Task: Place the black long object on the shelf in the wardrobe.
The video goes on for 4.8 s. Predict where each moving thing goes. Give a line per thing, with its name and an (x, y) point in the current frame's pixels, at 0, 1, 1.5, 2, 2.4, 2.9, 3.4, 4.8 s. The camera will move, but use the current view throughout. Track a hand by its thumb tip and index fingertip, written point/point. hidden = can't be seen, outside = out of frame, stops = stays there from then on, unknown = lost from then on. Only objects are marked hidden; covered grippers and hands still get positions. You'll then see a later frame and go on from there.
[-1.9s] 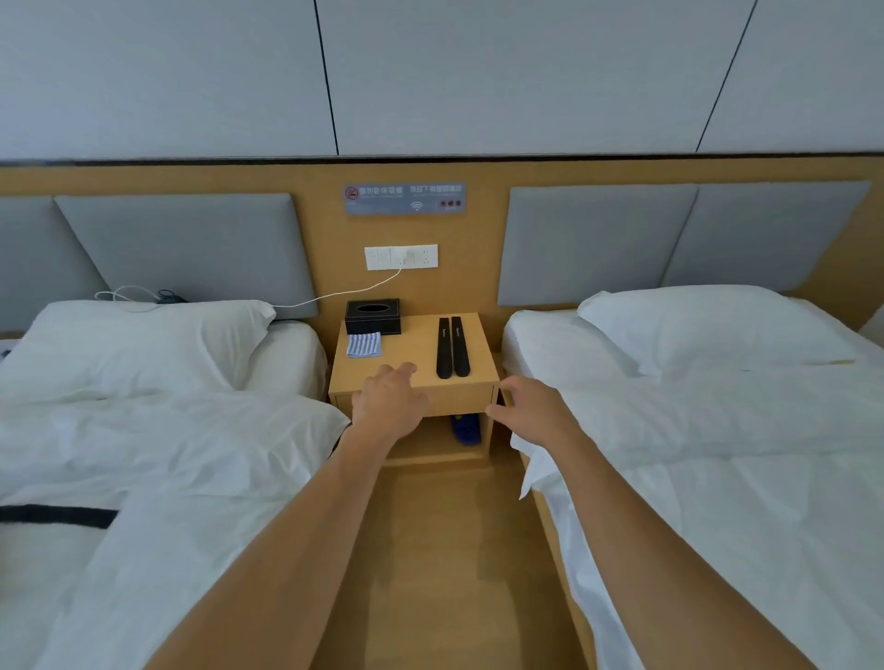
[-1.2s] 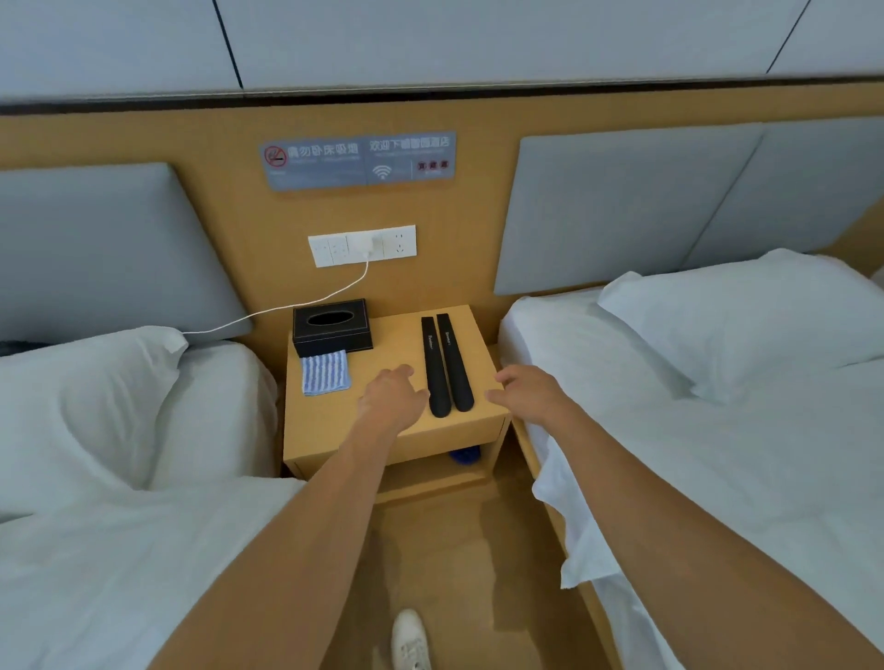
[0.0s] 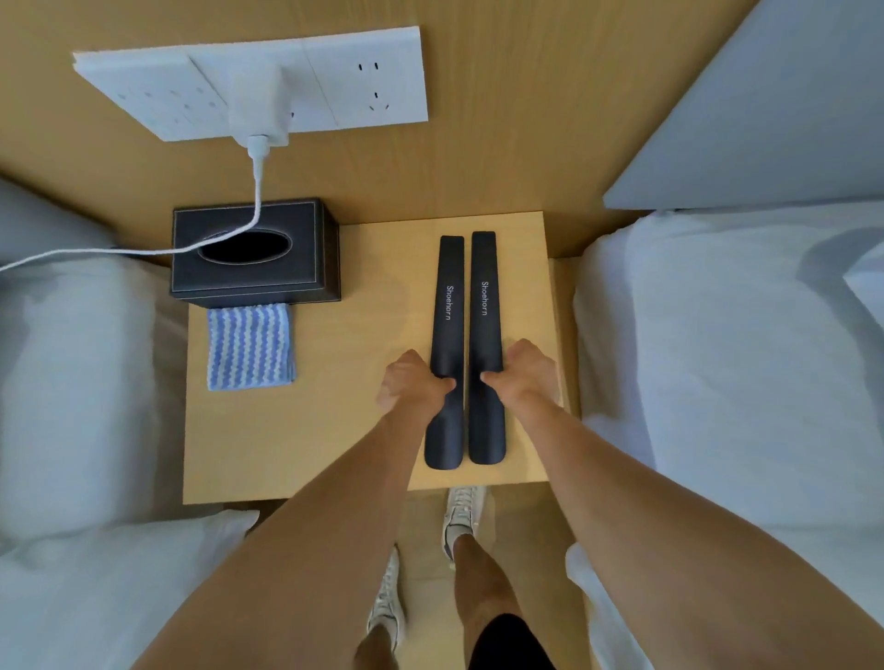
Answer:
black shoehorn: (447, 348) (520, 252) hidden hidden hidden hidden hidden hidden
black shoehorn: (485, 345) (598, 313) hidden hidden hidden hidden hidden hidden
left hand: (453, 379)/(419, 371) (477, 297)/(464, 299) unknown
right hand: (481, 371)/(507, 362) (573, 365)/(591, 333) unknown

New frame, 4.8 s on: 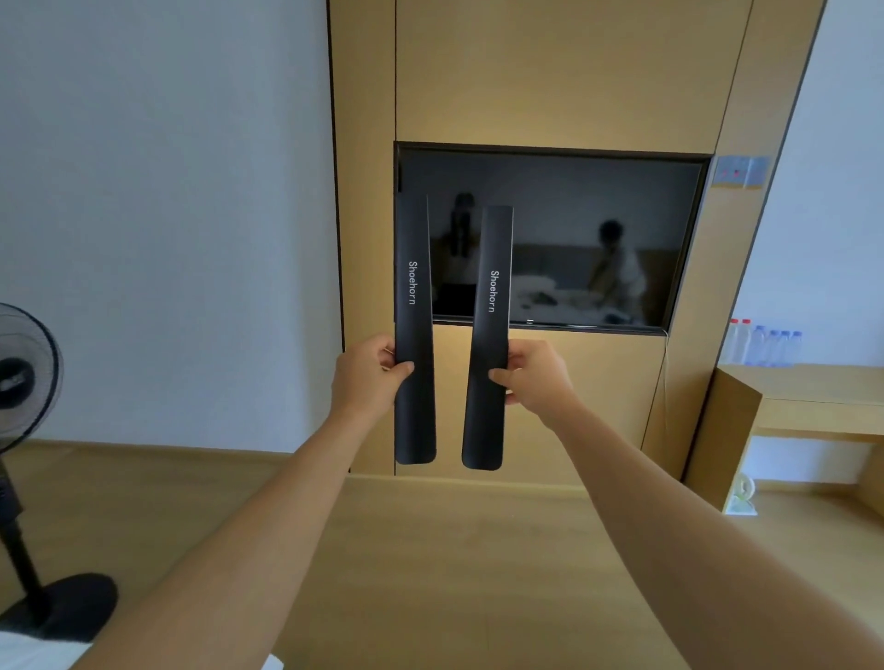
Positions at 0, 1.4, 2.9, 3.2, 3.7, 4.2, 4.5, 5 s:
black shoehorn: (413, 329) (304, 260) (122, 246) (84, 244) outside outside outside outside
black shoehorn: (489, 337) (332, 265) (139, 246) (101, 249) (12, 241) outside outside outside
left hand: (412, 361)/(404, 358) (305, 275)/(303, 272) (124, 255)/(120, 253) (88, 253)/(85, 252) outside outside outside outside
right hand: (492, 373)/(489, 357) (338, 281)/(333, 276) (146, 256)/(141, 252) (108, 258)/(103, 254) (20, 250)/(14, 246) outside outside outside

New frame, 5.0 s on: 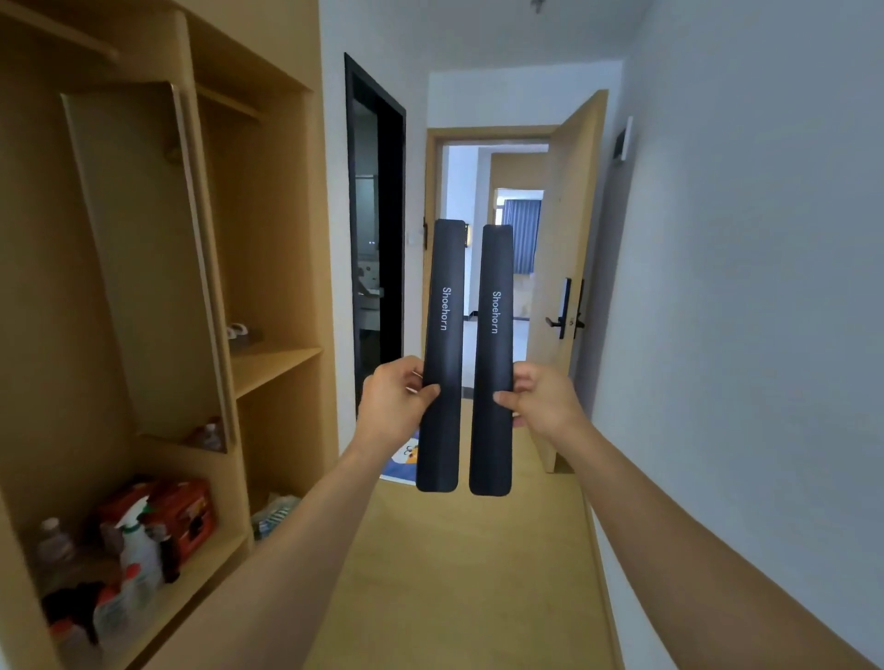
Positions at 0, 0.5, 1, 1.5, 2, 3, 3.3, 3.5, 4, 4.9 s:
black shoehorn: (443, 355) (411, 304) (385, 283) (333, 278) (282, 263) (206, 247) (199, 235) (192, 222) (176, 211) (175, 211)
black shoehorn: (493, 359) (444, 311) (408, 288) (352, 282) (300, 268) (219, 247) (211, 240) (207, 233) (206, 229) (197, 225)
left hand: (437, 385)/(434, 378) (407, 323)/(405, 322) (385, 297)/(383, 295) (334, 292)/(333, 290) (283, 275)/(283, 273) (207, 260)/(211, 256) (200, 249)/(203, 249) (190, 236)/(195, 235) (175, 223)/(177, 223) (167, 227)/(169, 227)
right hand: (494, 393)/(489, 379) (445, 334)/(442, 325) (411, 305)/(408, 298) (354, 295)/(352, 289) (303, 280)/(299, 274) (221, 261)/(224, 256) (214, 254)/(217, 250) (209, 248)/(213, 243) (208, 243)/(211, 238) (203, 238)/(202, 234)

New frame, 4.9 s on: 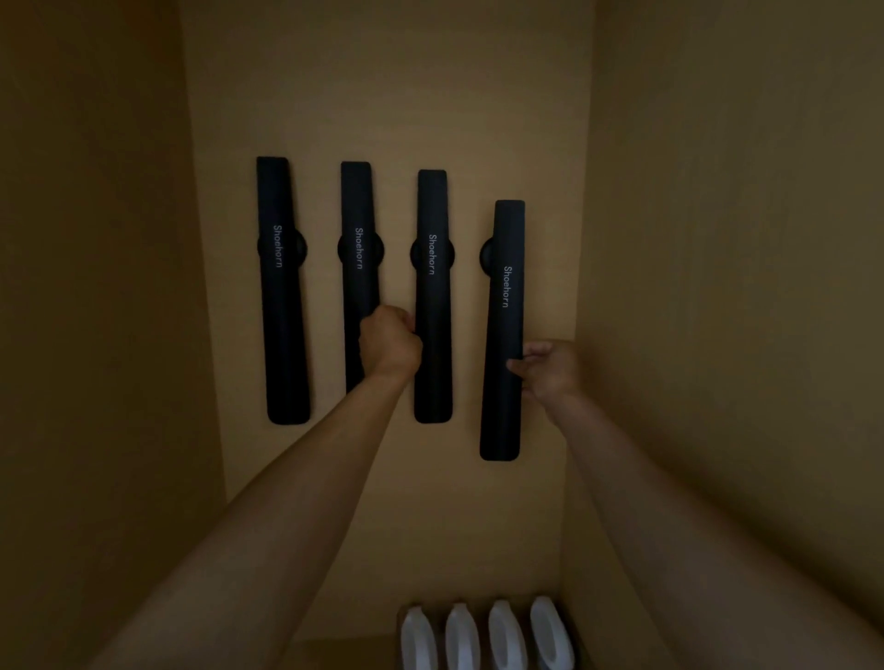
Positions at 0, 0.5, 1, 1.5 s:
black shoehorn: (504, 329) (507, 295) stops
left hand: (398, 340)/(411, 339) (398, 339)/(412, 340) (415, 324)/(416, 329) (414, 324)/(416, 330)
right hand: (504, 366)/(515, 354) (510, 328)/(519, 316) stops

